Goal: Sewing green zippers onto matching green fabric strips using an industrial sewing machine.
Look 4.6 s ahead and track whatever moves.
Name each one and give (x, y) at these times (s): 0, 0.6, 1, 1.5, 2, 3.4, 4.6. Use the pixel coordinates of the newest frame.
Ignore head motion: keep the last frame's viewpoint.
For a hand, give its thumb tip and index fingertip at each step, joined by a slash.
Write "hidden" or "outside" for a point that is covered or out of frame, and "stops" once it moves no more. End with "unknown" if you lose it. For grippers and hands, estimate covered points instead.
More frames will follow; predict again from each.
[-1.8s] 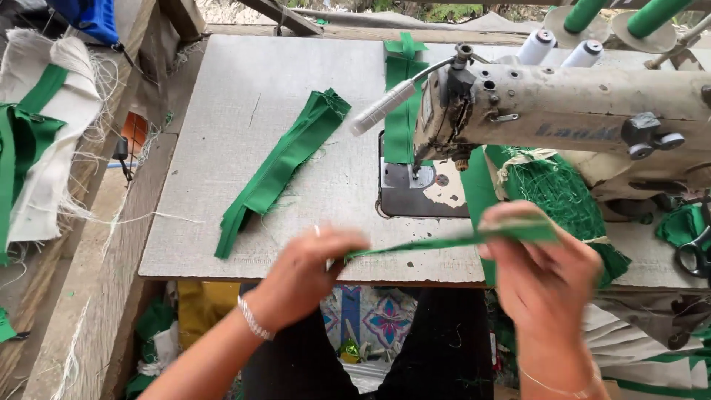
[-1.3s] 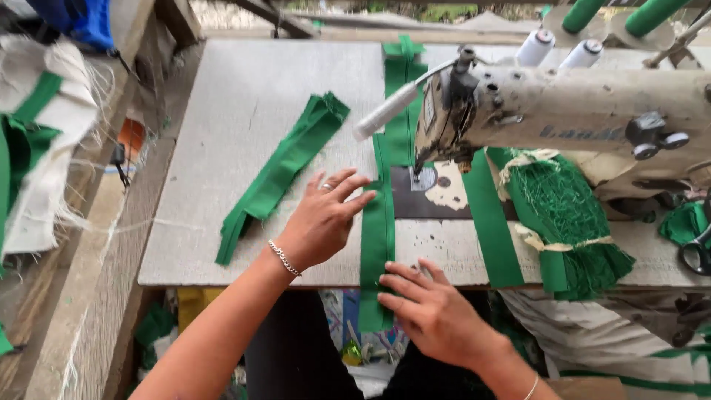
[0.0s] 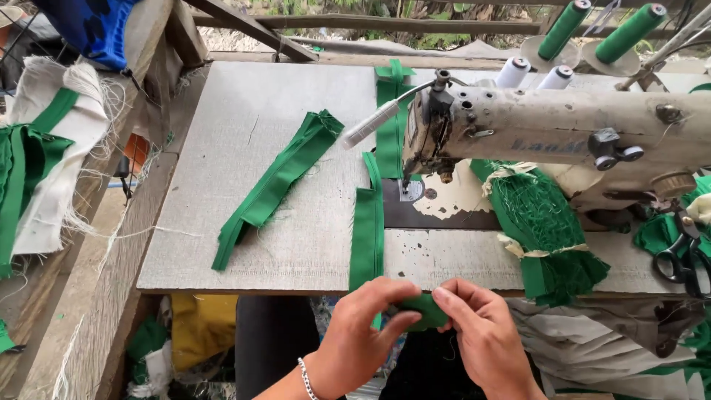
green fabric strip: (422, 310) (430, 298) (430, 290) (420, 281) (410, 283) (414, 323) (426, 312)
left hand: (419, 315)/(415, 294) (420, 306)/(418, 299) (419, 294)/(416, 298) (407, 284)/(406, 285) (401, 277)/(403, 288) (400, 307)/(406, 310) (408, 301)/(414, 308)
right hand: (438, 289)/(440, 313) (430, 302)/(430, 300) (429, 299)/(425, 287) (444, 277)/(424, 267) (424, 279)/(423, 284) (426, 317)/(420, 298) (429, 306)/(430, 305)

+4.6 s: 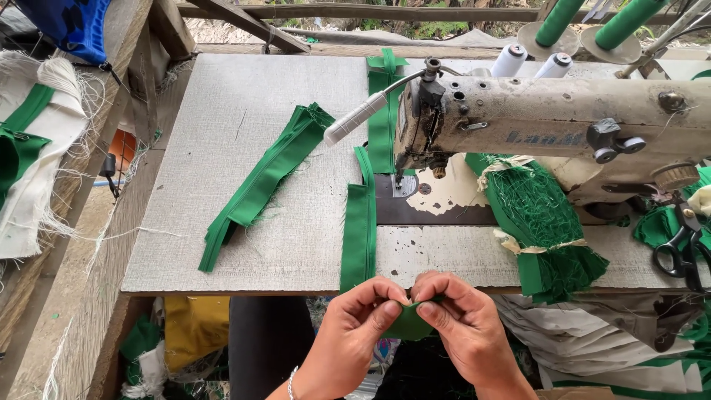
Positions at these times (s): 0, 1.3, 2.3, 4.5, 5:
green zipper with fabric strip attached: (359, 230) (359, 230) (374, 237) (373, 240) (372, 244)
green fabric strip: (410, 321) (413, 346) (400, 267) (400, 252) (399, 254)
left hand: (399, 302)/(405, 309) (407, 314)/(405, 323) (383, 262)/(379, 225) (381, 250)/(378, 227) (381, 250)/(380, 226)
right hand: (422, 306)/(423, 304) (422, 324)/(420, 328) (391, 224)/(398, 227) unknown

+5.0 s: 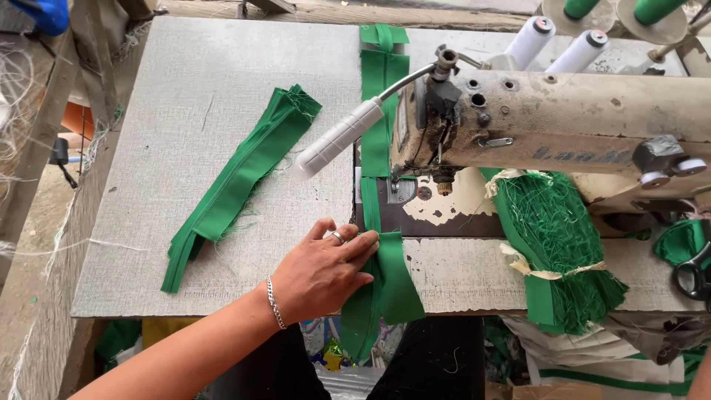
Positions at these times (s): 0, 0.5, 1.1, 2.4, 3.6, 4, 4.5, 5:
green zipper with fabric strip attached: (367, 276) (367, 287) (366, 282) (368, 266) (383, 252) (379, 252) (373, 250) (380, 253)
green fabric strip: (398, 280) (400, 288) (399, 280) (387, 279) (415, 273) stops
left hand: (377, 275)/(376, 244) (376, 279)/(376, 246) (374, 280)/(376, 248) (368, 296)/(371, 253) (391, 272)/(393, 220) (394, 245)/(395, 208) (392, 248)/(395, 190) (397, 256)/(393, 214)
right hand: (688, 265)/(664, 263) (438, 192)/(427, 169) (384, 313)/(411, 253) (374, 285)/(378, 249) (391, 249)/(392, 220) (396, 234)/(395, 205) stops

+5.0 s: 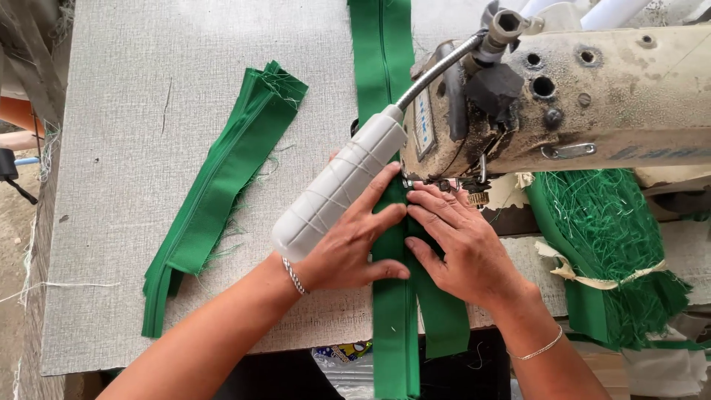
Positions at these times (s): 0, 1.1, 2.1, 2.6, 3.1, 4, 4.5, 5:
green zipper with fabric strip attached: (393, 278) (401, 277) (400, 281) (394, 279) (392, 271) (392, 287) (394, 290) (405, 314)
green fabric strip: (439, 291) (437, 289) (441, 294) (436, 297) (434, 277) (434, 273) (445, 286) (452, 300)
left hand: (414, 276)/(404, 220) (413, 271)/(404, 198) (408, 275)/(401, 204) (410, 262)/(399, 199) (416, 265)/(401, 212) (413, 271)/(397, 216) (424, 273)/(432, 262) (454, 386)/(456, 370)

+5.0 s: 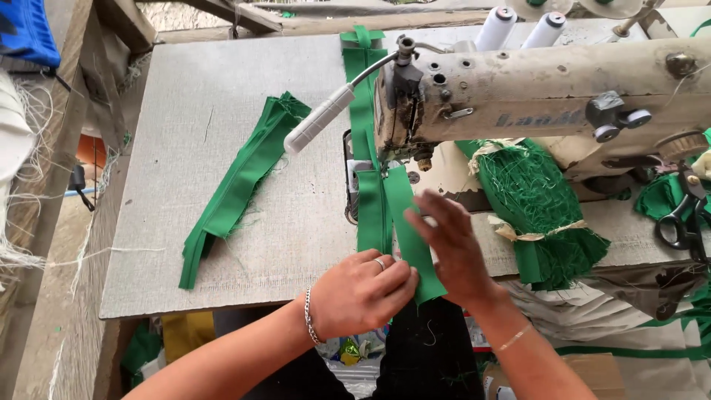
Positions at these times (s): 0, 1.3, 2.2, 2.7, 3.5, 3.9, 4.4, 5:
green zipper with fabric strip attached: (374, 233) (377, 226) (373, 228) (383, 186) (364, 165) (357, 166) (346, 139) (343, 109)
green fabric strip: (411, 233) (409, 234) (403, 236) (401, 217) (397, 179) (397, 177) (393, 162) (387, 105)
left hand: (409, 280)/(412, 274) (378, 242)/(387, 203) (380, 244)/(389, 210) (381, 233)/(389, 200) (379, 246)/(387, 223) (379, 255)/(386, 234) (378, 233)/(382, 215) (377, 183)/(380, 164)
right hand: (435, 248)/(410, 214) (419, 266)/(401, 261) (412, 289)/(388, 278) (403, 261)/(391, 253) (398, 231)/(393, 228) (407, 244)/(394, 237) (409, 225)/(391, 217) (409, 183)/(397, 169)

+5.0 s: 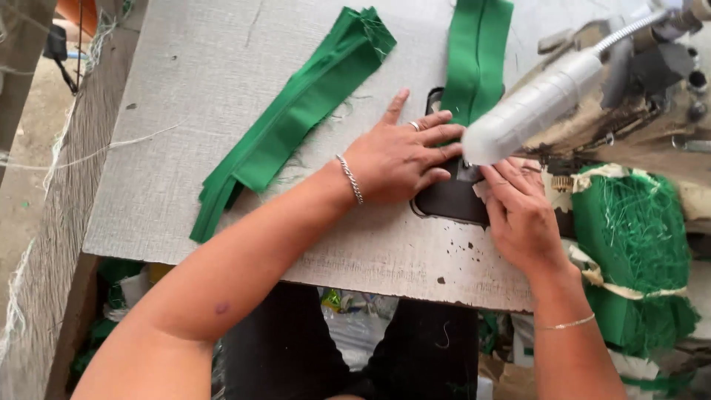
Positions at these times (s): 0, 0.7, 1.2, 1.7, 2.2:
green zipper with fabric strip attached: (464, 78) (460, 63) (453, 52) (487, 47) (487, 47)
green fabric strip: (489, 78) (479, 54) (476, 40) (495, 73) (495, 73)
green zipper with fabric strip attached: hidden (297, 131) (297, 131) (276, 121) (345, 196)
left hand: (452, 178)/(458, 153) (454, 181)/(459, 135) (445, 160)/(450, 130) (326, 83)/(329, 69) (374, 213)/(392, 216)
right hand: (490, 189)/(483, 168) (481, 65)/(480, 55) (520, 45)/(525, 22) (480, 182)/(489, 179) (494, 241)/(488, 233)

